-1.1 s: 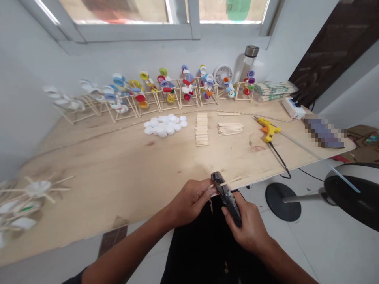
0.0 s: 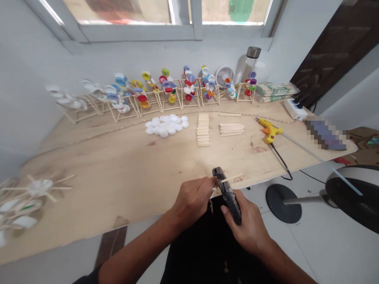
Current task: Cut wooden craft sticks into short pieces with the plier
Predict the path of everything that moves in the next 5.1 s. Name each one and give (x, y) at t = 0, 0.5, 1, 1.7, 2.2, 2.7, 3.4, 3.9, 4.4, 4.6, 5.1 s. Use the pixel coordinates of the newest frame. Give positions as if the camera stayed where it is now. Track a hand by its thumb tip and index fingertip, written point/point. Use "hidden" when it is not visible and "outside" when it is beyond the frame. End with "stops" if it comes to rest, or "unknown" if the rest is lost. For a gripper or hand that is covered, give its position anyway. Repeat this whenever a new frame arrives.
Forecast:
black cutting pliers: (227, 194) (227, 194) (227, 191) (228, 196) (227, 194) (227, 194) (227, 197) (221, 184) (212, 172) stops
wooden craft stick: (227, 179) (226, 179) (226, 176) (226, 181) (226, 180) (225, 179) (224, 181) (219, 167) (209, 155) stops
left hand: (212, 188)/(218, 188) (213, 186)/(217, 189) (214, 184)/(218, 181) (217, 186)/(218, 196) (216, 186)/(218, 195) (214, 186)/(216, 189) (214, 191)/(215, 194) (207, 176)/(208, 183) (199, 161)/(201, 167) (199, 159)/(199, 167) (199, 158)/(201, 163)
right hand: (226, 209)/(226, 200) (226, 208)/(228, 208) (224, 204)/(228, 205) (226, 208)/(228, 207) (227, 209)/(227, 204) (226, 209)/(229, 211) (226, 213)/(227, 215) (220, 197)/(223, 200) (213, 183)/(214, 185) (212, 182)/(212, 182) (212, 182)/(210, 179)

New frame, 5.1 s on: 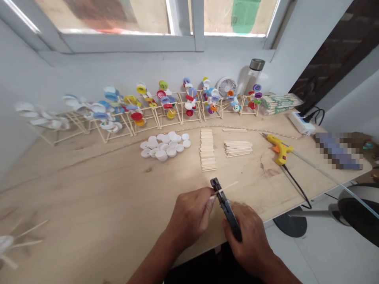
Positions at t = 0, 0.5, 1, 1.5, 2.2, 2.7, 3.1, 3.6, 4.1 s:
black cutting pliers: (226, 208) (228, 206) (231, 212) (235, 220) (236, 226) (237, 225) (236, 221) stops
wooden craft stick: (223, 189) (225, 190) (227, 197) (232, 209) (235, 218) (236, 216) (235, 209) (234, 204) (235, 213)
left hand: (212, 200)/(215, 203) (213, 201)/(216, 194) (217, 209)/(221, 205) (221, 222)/(225, 225) (228, 231)/(228, 242) (232, 227)/(229, 241) (227, 220)/(224, 233) (221, 217)/(221, 221) (231, 222)/(229, 238)
right hand: (227, 223)/(224, 218) (229, 225)/(229, 226) (234, 232)/(230, 227) (241, 240)/(236, 224) (244, 249)/(238, 236) (243, 246)/(240, 241) (240, 242)/(241, 245) (239, 241)/(241, 244) (241, 238)/(243, 239)

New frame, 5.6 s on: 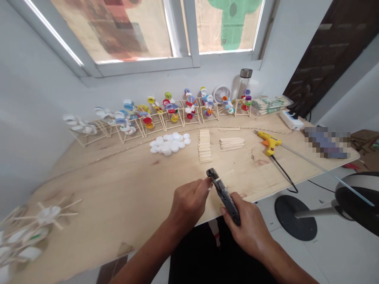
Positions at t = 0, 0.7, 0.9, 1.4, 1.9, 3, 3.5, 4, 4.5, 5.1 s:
black cutting pliers: (224, 196) (225, 195) (225, 193) (232, 184) (267, 185) (263, 188) (261, 191) (263, 192) (263, 191) (266, 190)
wooden craft stick: (220, 178) (220, 180) (221, 178) (204, 183) (235, 180) hidden hidden hidden hidden hidden
wooden craft stick: hidden hidden hidden hidden hidden hidden hidden hidden (207, 162) (216, 157)
left hand: (207, 188)/(212, 184) (215, 188)/(217, 199) (214, 188)/(216, 196) (208, 184)/(209, 191) (234, 179)/(235, 178) (203, 164)/(207, 162) (197, 169)/(199, 168) (205, 170)/(205, 172) (204, 166)/(205, 169) (216, 160)/(215, 162)
right hand: (224, 209)/(227, 211) (226, 208)/(229, 210) (227, 206)/(230, 206) (227, 198)/(228, 200) (257, 192)/(254, 195) (255, 193)/(253, 197) (252, 196)/(251, 203) (254, 198)/(251, 201) (253, 198)/(251, 201) (258, 198)/(256, 200)

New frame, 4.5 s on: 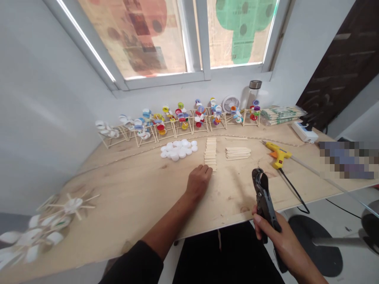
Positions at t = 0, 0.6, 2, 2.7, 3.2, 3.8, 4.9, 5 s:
black cutting pliers: (266, 207) (270, 206) (275, 199) (261, 197) (250, 198) (246, 201) (247, 200) (248, 199)
wooden craft stick: hidden hidden (235, 203) (217, 211) (218, 216) (219, 219) hidden hidden
wooden craft stick: (211, 170) (220, 166) (250, 203) (241, 214) (231, 216) (226, 216) (228, 214) (228, 213)
left hand: (208, 174)/(209, 177) (220, 169)/(219, 171) (245, 209)/(242, 212) (223, 206)/(226, 210) (224, 212)/(228, 220) (224, 214)/(230, 226) (229, 216)/(230, 227) (229, 216)/(230, 228)
right hand: (254, 213)/(253, 216) (260, 214)/(258, 217) (260, 205)/(254, 200) (244, 204)/(245, 205) (233, 207)/(234, 206) (229, 209)/(231, 211) (231, 206)/(233, 211) (231, 206)/(233, 211)

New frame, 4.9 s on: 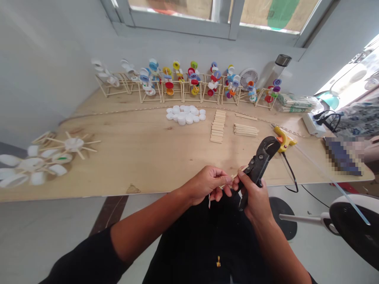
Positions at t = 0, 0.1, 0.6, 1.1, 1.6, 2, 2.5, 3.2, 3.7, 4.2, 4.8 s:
black cutting pliers: (256, 168) (257, 168) (253, 180) (234, 184) (231, 181) (229, 180) (229, 179) (229, 178) (229, 178) stops
wooden craft stick: (233, 177) (234, 177) (226, 159) (225, 161) (229, 161) (228, 161) (228, 160) (229, 159) (231, 159) (226, 158) (232, 158)
left hand: (235, 178)/(233, 188) (235, 179)/(233, 189) (224, 165)/(219, 172) (225, 164)/(218, 173) (225, 164)/(216, 175) (222, 163)/(215, 174) (226, 164)/(216, 172) (222, 163)/(217, 171) (224, 161)/(217, 170) (219, 151)/(216, 158) (224, 162)/(223, 164)
right hand: (239, 171)/(239, 175) (239, 171)/(239, 175) (238, 190)/(236, 185) (225, 201)/(222, 194) (221, 197)/(220, 194) (220, 194)/(218, 194) (220, 192)/(219, 195) (220, 189)/(223, 197) (221, 188)/(222, 195) stops

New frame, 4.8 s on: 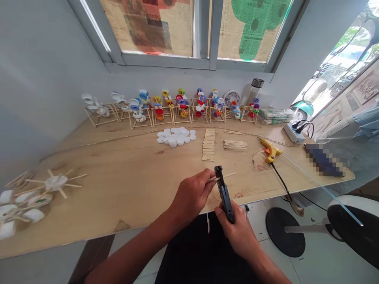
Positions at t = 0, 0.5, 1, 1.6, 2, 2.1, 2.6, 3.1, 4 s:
left hand: (216, 183)/(216, 184) (212, 185)/(215, 183) (213, 187)/(216, 188) (214, 182)/(213, 190) (212, 183)/(216, 178) (212, 183)/(215, 178) (214, 186)/(217, 185) (216, 183)/(216, 192) (218, 183)/(217, 193)
right hand: (217, 208)/(220, 217) (219, 211)/(221, 217) (220, 210)/(224, 214) (220, 208)/(225, 213) (220, 204)/(224, 210) (220, 205)/(225, 211) (223, 210)/(226, 212) stops

